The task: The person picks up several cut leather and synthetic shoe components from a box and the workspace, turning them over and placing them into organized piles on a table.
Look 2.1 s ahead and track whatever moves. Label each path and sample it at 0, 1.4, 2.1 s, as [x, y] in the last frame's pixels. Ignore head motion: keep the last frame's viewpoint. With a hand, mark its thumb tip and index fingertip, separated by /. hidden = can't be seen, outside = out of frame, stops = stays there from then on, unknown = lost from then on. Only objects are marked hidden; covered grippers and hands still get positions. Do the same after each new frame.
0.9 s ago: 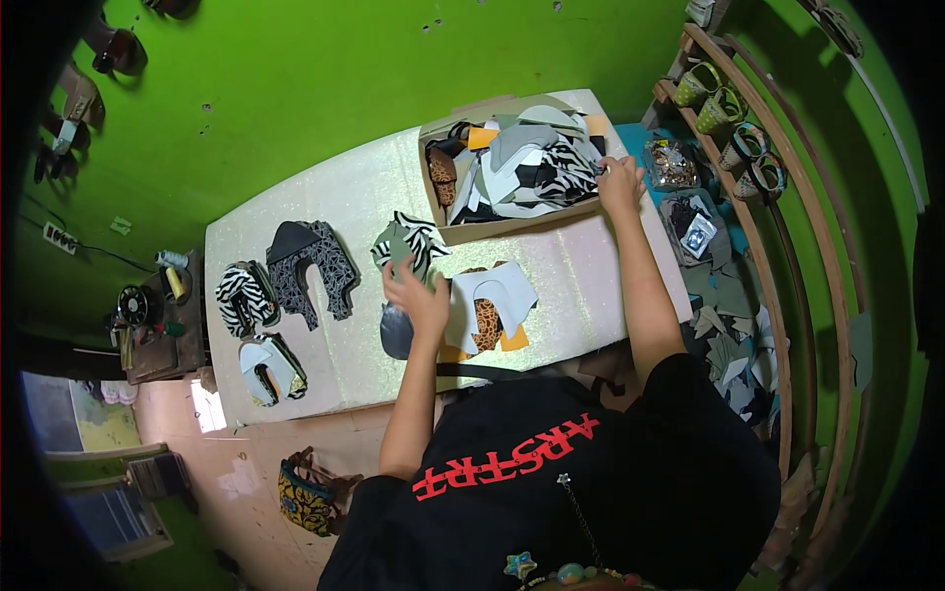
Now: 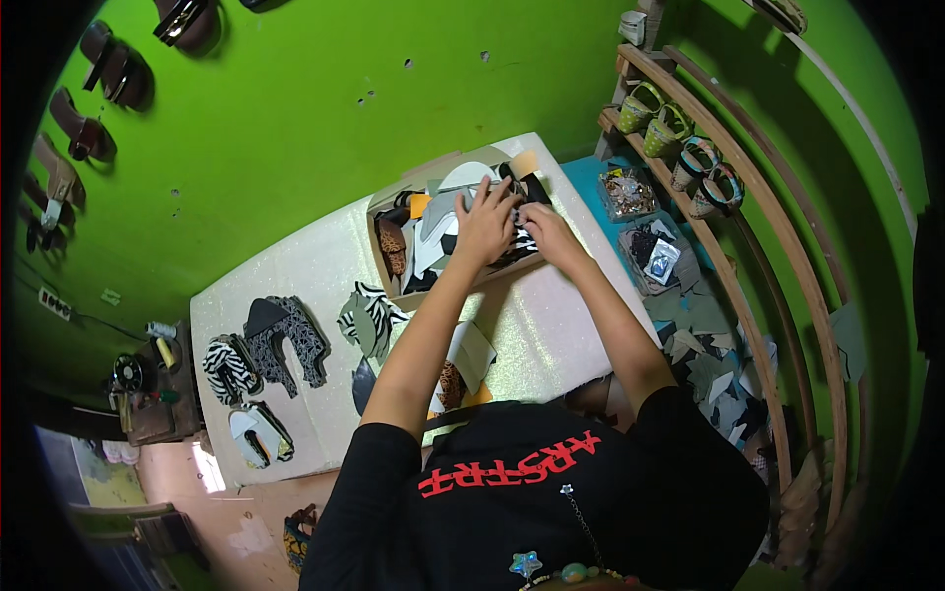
black leather piece: hidden [528, 141] [527, 176]
black and grey patterned shoe upper with pale backing: hidden [490, 182] [402, 157]
left hand: [510, 219]/[516, 197] [482, 186]/[478, 180] [370, 161]/[369, 170]
right hand: [528, 225]/[525, 218] [535, 154]/[536, 148] [543, 178]/[527, 159]

